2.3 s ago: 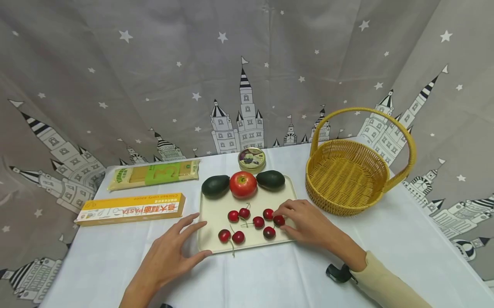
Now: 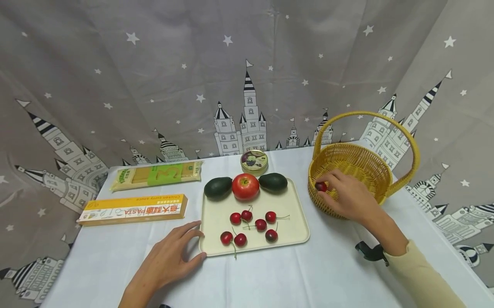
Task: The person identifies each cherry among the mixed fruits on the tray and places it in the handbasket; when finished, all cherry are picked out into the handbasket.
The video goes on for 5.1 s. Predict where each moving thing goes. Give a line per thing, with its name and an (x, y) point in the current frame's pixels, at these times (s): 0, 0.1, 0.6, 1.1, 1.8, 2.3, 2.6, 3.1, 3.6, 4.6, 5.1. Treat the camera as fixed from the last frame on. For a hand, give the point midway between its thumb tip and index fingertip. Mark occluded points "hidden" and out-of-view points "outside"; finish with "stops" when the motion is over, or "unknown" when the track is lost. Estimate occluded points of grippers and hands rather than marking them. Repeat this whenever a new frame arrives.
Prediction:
red cherry: (320, 186) (322, 185) (328, 184) (329, 183) (331, 181) (329, 180) (329, 181) (325, 184) stops
right hand: (309, 188) (310, 188) (316, 186) (317, 186) (319, 183) (318, 182) (318, 181) (315, 182) (305, 184) (274, 207) (262, 217)

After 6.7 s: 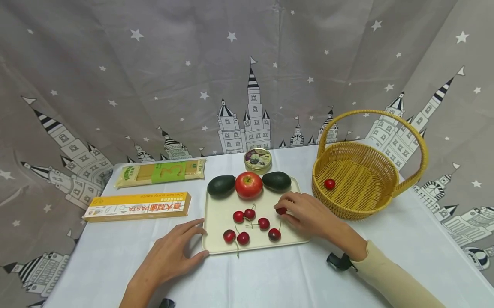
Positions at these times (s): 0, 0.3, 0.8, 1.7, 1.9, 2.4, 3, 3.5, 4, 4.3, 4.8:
red cherry: (281, 210) (286, 207) (295, 202) (327, 183) (332, 182) (338, 178) (338, 174) (337, 174) (335, 175) stops
right hand: (269, 213) (275, 212) (284, 206) (315, 186) (322, 184) (327, 180) (326, 176) (325, 177) (325, 177) (324, 176) (318, 172)

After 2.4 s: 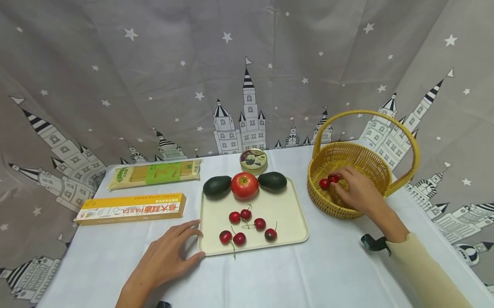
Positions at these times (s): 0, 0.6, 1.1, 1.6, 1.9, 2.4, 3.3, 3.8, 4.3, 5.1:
dark red cherry: (271, 234) (271, 234) (271, 234) (271, 234) (271, 234) (271, 234) (271, 234) (271, 234) (271, 234) (276, 223)
right hand: (322, 180) (321, 176) (321, 177) (320, 177) (320, 175) (313, 171) (283, 187) (265, 217) (259, 234) (263, 226)

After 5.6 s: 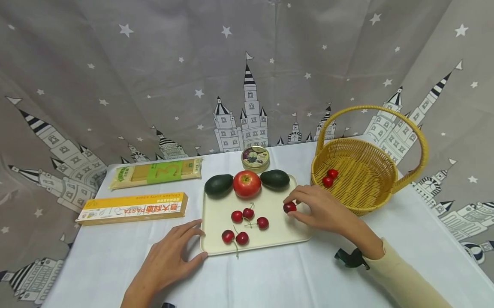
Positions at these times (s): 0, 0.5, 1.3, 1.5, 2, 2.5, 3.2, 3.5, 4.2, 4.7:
dark red cherry: (289, 207) (305, 197) (331, 178) (334, 176) (339, 169) (339, 167) (338, 169) stops
right hand: (278, 211) (293, 199) (320, 180) (322, 177) (328, 170) (328, 167) (326, 170) (326, 170) (320, 169) (311, 171)

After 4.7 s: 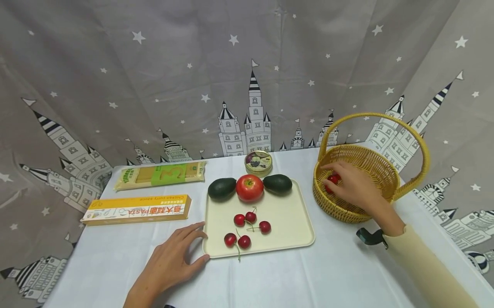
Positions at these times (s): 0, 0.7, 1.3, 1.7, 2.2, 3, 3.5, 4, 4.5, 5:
red cherry: (265, 227) (265, 227) (265, 227) (265, 227) (265, 227) (266, 231) (273, 226) (285, 217) (300, 199) (316, 189)
right hand: (313, 176) (289, 186) (271, 201) (262, 216) (254, 229) (254, 234) (261, 229) (273, 220) (288, 204) (305, 192)

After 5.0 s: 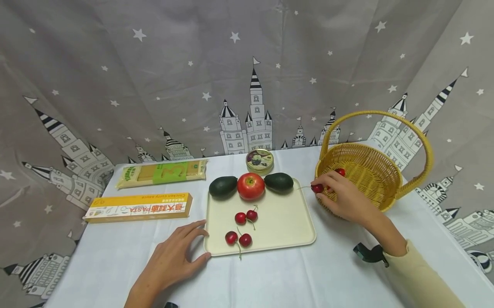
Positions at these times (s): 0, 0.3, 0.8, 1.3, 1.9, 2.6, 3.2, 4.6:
red cherry: (317, 187) (326, 185) (336, 181) (344, 179) (348, 177) stops
right hand: (306, 191) (313, 187) (324, 182) (331, 181) (335, 178) (337, 177) (336, 176) (290, 182)

